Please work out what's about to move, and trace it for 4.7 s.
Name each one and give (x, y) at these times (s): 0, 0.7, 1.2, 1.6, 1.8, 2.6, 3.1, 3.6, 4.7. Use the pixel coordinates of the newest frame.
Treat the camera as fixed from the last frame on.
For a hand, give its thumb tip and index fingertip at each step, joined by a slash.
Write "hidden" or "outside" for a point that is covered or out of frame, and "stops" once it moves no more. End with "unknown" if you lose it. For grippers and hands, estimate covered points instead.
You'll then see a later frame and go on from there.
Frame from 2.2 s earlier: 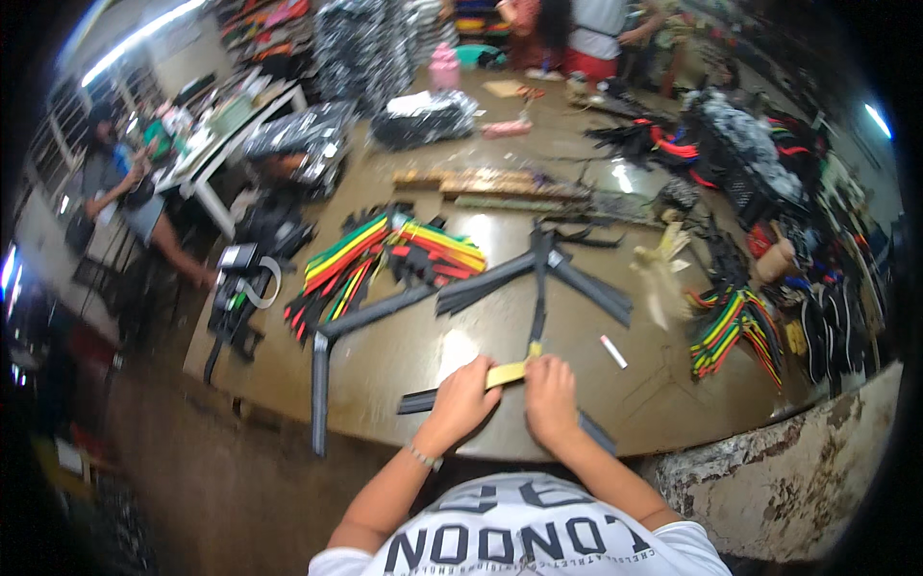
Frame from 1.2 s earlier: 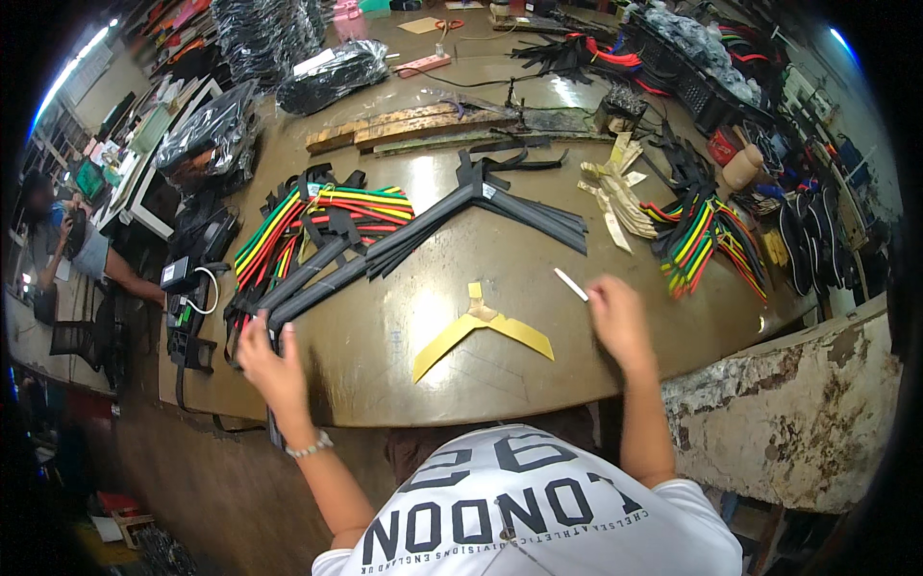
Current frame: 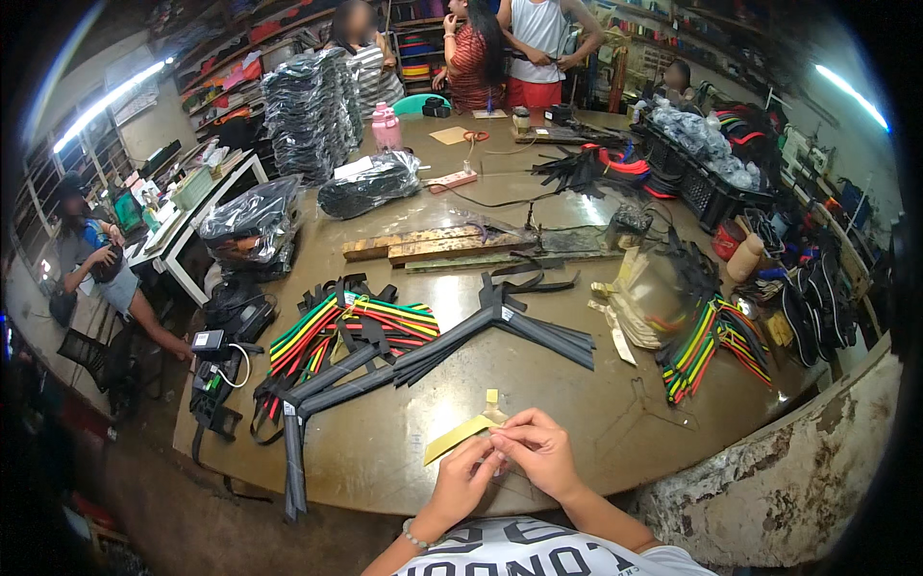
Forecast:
white marking pencil: (495, 439) (488, 462) (482, 457) (496, 431) (506, 427) (493, 432) (469, 434) (456, 384) (467, 391)
left hand: (500, 454)/(501, 442) (490, 450)/(480, 426) (487, 447)/(487, 425) (498, 441)/(501, 427) (503, 442)/(506, 423) (493, 451)/(493, 429) (470, 446)/(469, 438) (460, 400)/(458, 388) (467, 399)/(466, 391)
right hand: (494, 443)/(491, 434) (496, 436)/(492, 426) (501, 440)/(492, 433) (511, 420)/(509, 411) (518, 419)/(519, 414) (506, 423)/(506, 418) (473, 443)/(474, 426) (476, 395)/(470, 360) (477, 403)/(479, 397)

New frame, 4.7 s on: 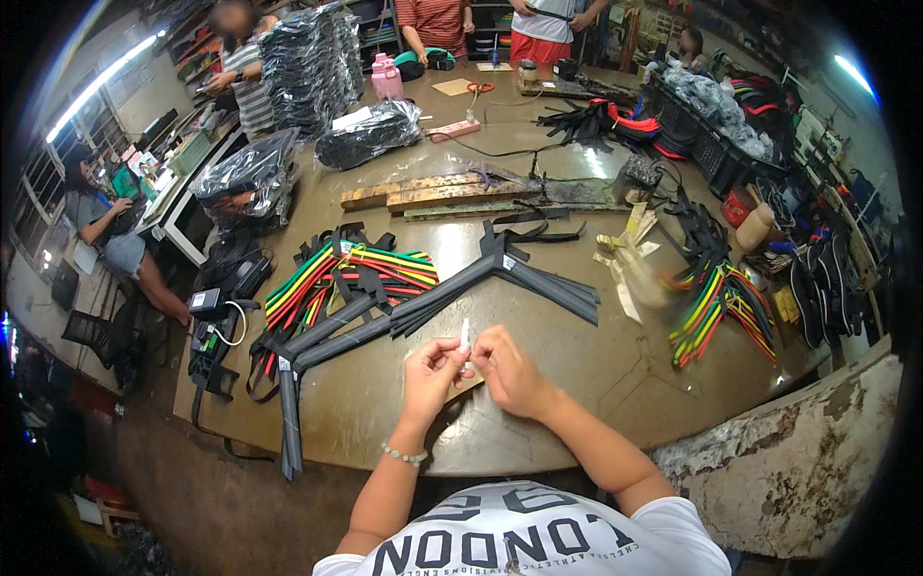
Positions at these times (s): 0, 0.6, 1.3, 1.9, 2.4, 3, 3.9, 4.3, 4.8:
white marking pencil: (464, 341) (485, 330) (489, 340) (474, 341) (449, 340) (412, 334) (387, 329) (384, 331) (367, 332)
pink paper peel strip: hidden hidden hidden (487, 340) (475, 342) (455, 336) (448, 333) (448, 326) (518, 322)
left hand: (465, 351)/(465, 343) (484, 339)/(487, 333) (485, 350)/(481, 339) (474, 335)/(479, 342) (454, 322)/(455, 339) (402, 309)/(408, 331) (367, 308)/(386, 328) (362, 305)/(380, 321) (343, 305)/(356, 322)
right hand: (475, 355)/(478, 349) (496, 325)/(485, 320) (490, 336)/(491, 336) (484, 345)/(494, 346) (484, 350)/(493, 350) (489, 346)/(500, 346) (504, 342)/(514, 342) (512, 337)/(523, 336) (523, 327)/(533, 327)

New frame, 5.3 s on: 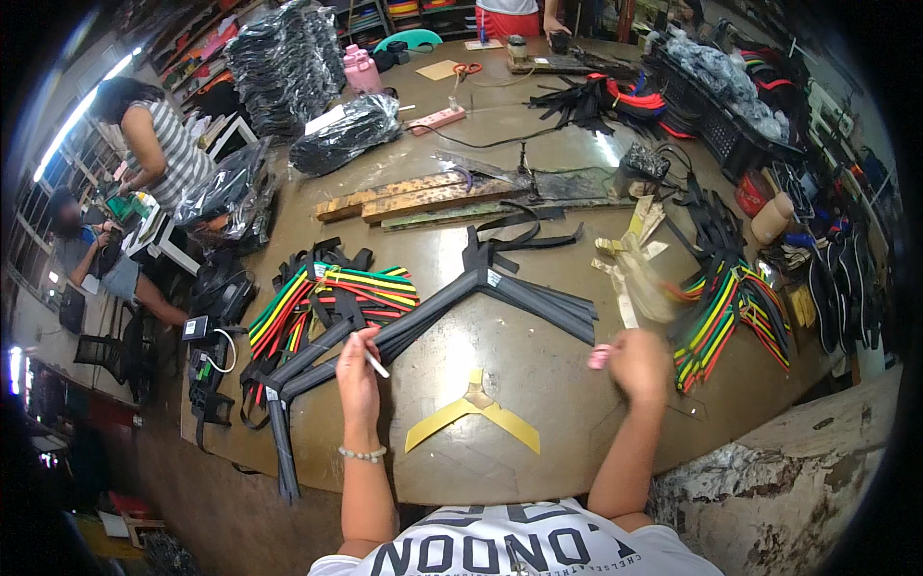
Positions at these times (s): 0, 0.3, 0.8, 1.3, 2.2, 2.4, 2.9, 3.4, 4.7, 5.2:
white marking pencil: (375, 363) (430, 395) (511, 443) (496, 469) (505, 447) (522, 425) (514, 413) stops
pink paper peel strip: (598, 357) (649, 352) stops
left hand: (349, 335)/(371, 328) (413, 378)/(424, 366) (473, 440)/(475, 430) (472, 473)/(479, 466) (429, 427)/(436, 411) (356, 407)/(353, 385) (351, 156)/(343, 136) (252, 184)/(265, 141) outside (453, 306)/(443, 282)
right hand: (611, 350)/(616, 355) (673, 334)/(684, 330) (484, 442)/(466, 413) (474, 477)/(453, 443) (488, 446)/(474, 422) (501, 434)/(496, 410) (497, 423)/(494, 407) (492, 424)/(492, 404) (488, 430)/(487, 412) (493, 432)/(490, 411)

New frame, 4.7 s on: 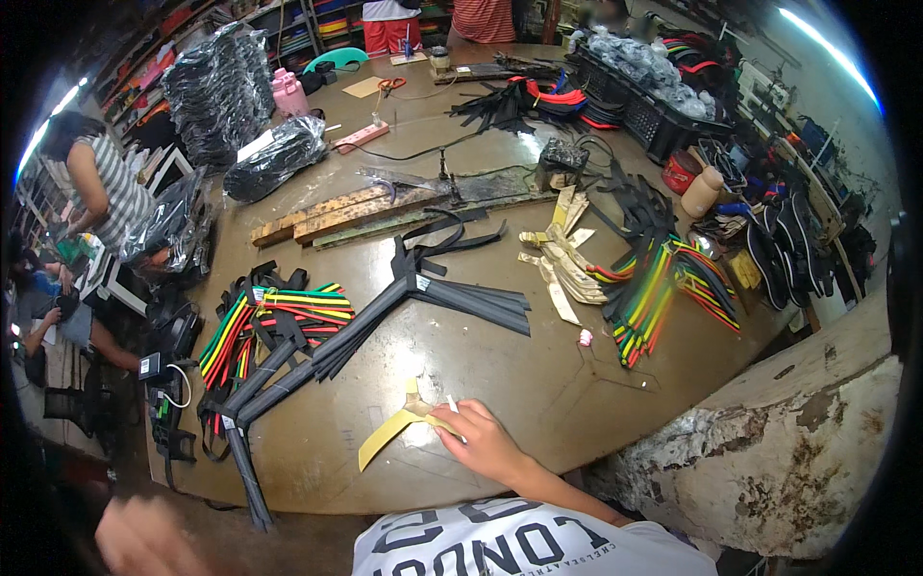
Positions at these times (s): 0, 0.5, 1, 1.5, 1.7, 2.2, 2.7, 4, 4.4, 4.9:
yellow Y-shaped template: (414, 408) (417, 412) (425, 402) (435, 384) (436, 383) (433, 385) (434, 385) (435, 408) stops
white marking pencil: (456, 413) (461, 414) (468, 411) (486, 402) (488, 403) (486, 406) (482, 402) (489, 409) stops
left hand: outside (389, 316)/(377, 293) (388, 326)/(375, 305) (388, 334)/(377, 311) (390, 336)/(377, 310) (389, 336)/(377, 310) (391, 332)/(377, 304) (391, 318)/(378, 301) (395, 317)/(381, 299) (402, 304)/(389, 284)
right hand: (440, 431)/(435, 413) (445, 432)/(438, 412) (450, 427)/(445, 408) (459, 417)/(462, 400) (460, 420)/(463, 401) (462, 419)/(461, 398) (459, 419)/(457, 405) (468, 429)/(467, 410) (472, 425)/(469, 409) (468, 430)/(466, 417)

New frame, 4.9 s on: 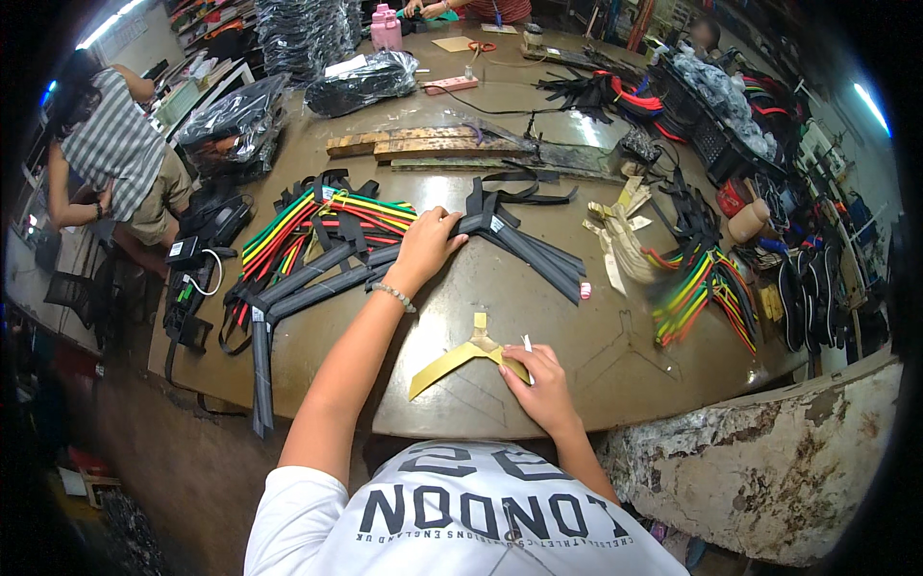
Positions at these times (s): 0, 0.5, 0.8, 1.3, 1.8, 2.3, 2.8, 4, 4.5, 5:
yellow Y-shaped template: (482, 343) (504, 338) (511, 338) (512, 345) (468, 328) (470, 304) (474, 310) stops
white marking pencil: (528, 353) (540, 359) (594, 291) (555, 345) (506, 338) (502, 314) (509, 328) (558, 372) (548, 384) (488, 284)
dark gray Y-shaped sandal strap: (485, 220) (481, 215) (455, 291) (456, 291) (475, 296) (475, 297) (477, 307) stops
left hand: (465, 239)/(456, 218) (473, 227)/(472, 205) (436, 317)/(432, 296) (449, 307)/(453, 287) (450, 301)/(454, 281) (449, 328)/(453, 309) (449, 334)/(453, 317) (524, 355)/(482, 295) (525, 362)/(480, 296) (529, 362)/(484, 295)
right hand: (505, 370)/(506, 356) (516, 362)/(522, 356) (581, 300)/(583, 294) (541, 366)/(545, 354) (494, 357)/(497, 347) (490, 333)/(494, 323) (497, 342)/(496, 326) (546, 368)/(552, 364) (540, 379)/(547, 377) (496, 286)/(489, 276)

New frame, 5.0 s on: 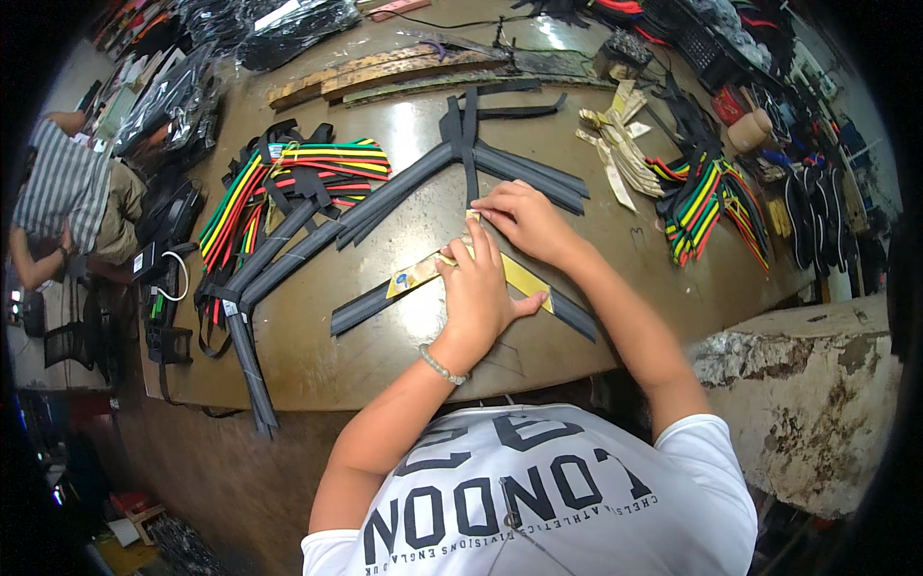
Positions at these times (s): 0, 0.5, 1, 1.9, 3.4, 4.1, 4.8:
yellow Y-shaped template: (475, 245) (477, 243) (469, 246) (474, 240) (641, 230) (528, 217) (471, 259)
white marking pencil: (477, 215) (479, 213) (464, 223) hidden (663, 253) (556, 254) (502, 265)
dark gray Y-shaped sandal strap: (460, 148) (460, 148) (460, 148) (460, 148) (450, 157) (458, 148) (458, 243)
left hand: (536, 296)/(474, 228) (537, 298)/(476, 231) (478, 319)/(435, 273) (477, 330)/(449, 284) (436, 171)/(431, 159) (423, 170)/(408, 144) (436, 261)/(435, 246)
right hand: (487, 215)/(477, 205) (505, 222)/(487, 208) (477, 231)/(469, 221) (399, 322)/(409, 319) (645, 244)/(650, 260) (533, 259)/(547, 272) (503, 266)/(501, 258)

